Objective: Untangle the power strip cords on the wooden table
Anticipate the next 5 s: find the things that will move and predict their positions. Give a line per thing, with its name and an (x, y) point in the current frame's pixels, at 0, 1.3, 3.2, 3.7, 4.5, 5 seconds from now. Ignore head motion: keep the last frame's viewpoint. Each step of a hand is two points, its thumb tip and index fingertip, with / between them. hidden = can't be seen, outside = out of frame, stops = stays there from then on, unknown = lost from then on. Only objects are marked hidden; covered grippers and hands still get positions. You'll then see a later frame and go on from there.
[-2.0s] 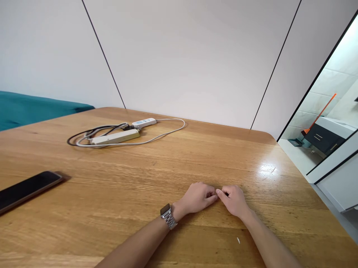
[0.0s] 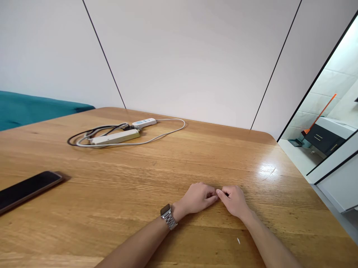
cream power strip with black cord: (115, 137) (115, 137) (115, 137) (150, 137) (169, 152) (173, 153)
white power strip with white cord: (144, 123) (144, 123) (144, 123) (141, 122) (189, 144) (188, 145)
right hand: (218, 190)/(227, 201) (218, 190)/(227, 201) (220, 186)/(229, 196) (220, 185)/(228, 197) (251, 171)/(254, 183) (189, 207)/(194, 188)

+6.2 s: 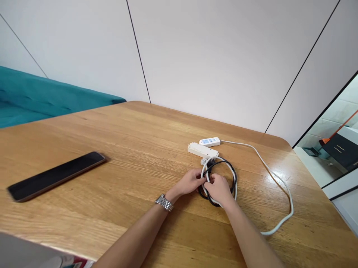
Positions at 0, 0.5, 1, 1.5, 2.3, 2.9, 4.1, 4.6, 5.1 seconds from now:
cream power strip with black cord: (202, 151) (205, 152) (207, 153) (208, 153) (210, 153) (207, 153) (234, 155) (274, 165) (299, 179)
left hand: (209, 179)/(207, 181) (200, 164)/(198, 171) (204, 167)/(205, 161) (204, 163)/(205, 166) (178, 158)/(172, 171) (176, 182)/(179, 184) (154, 168)/(155, 169) unknown
right hand: (207, 183)/(207, 183) (224, 191)/(222, 192) (260, 181)/(261, 178) (229, 217)/(224, 218) (231, 209)/(227, 203) (277, 197)/(276, 204) (255, 164)/(257, 168) (299, 151)/(300, 160) (332, 157)/(331, 165)

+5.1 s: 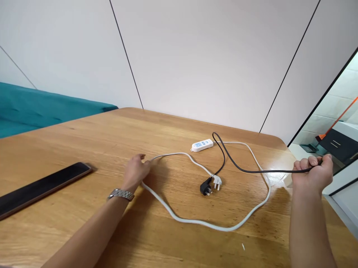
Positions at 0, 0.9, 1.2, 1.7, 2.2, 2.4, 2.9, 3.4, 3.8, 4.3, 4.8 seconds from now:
cream power strip with black cord: (288, 179) (284, 179) (273, 164) (243, 164) (260, 160) (258, 160) (255, 162) (237, 167) (242, 169) (240, 169) (243, 167)
right hand: (321, 154)/(320, 163) (314, 143)/(309, 156) (295, 140)/(289, 151) (269, 144)/(264, 151) (275, 142)/(272, 150) (267, 144)/(266, 152) (261, 151)/(260, 144) (242, 173)/(237, 176) (238, 183)/(232, 187) (214, 189)/(221, 185) (217, 166)/(218, 177)

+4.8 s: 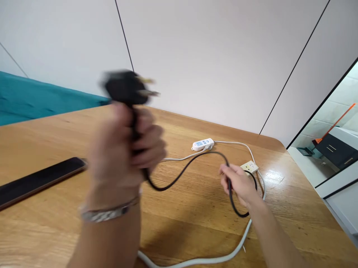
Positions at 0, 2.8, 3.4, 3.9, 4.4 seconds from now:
cream power strip with black cord: (249, 168) (248, 187) (239, 188) (219, 173) (221, 177)
left hand: (158, 109)/(157, 137) (152, 163)/(144, 167) (224, 145)/(223, 165) (201, 137)/(194, 152) (195, 148)/(189, 167)
right hand: (220, 166)/(220, 178) (236, 153)/(238, 166) (236, 155)/(234, 169) (213, 181)/(213, 172) (219, 167)/(219, 168)

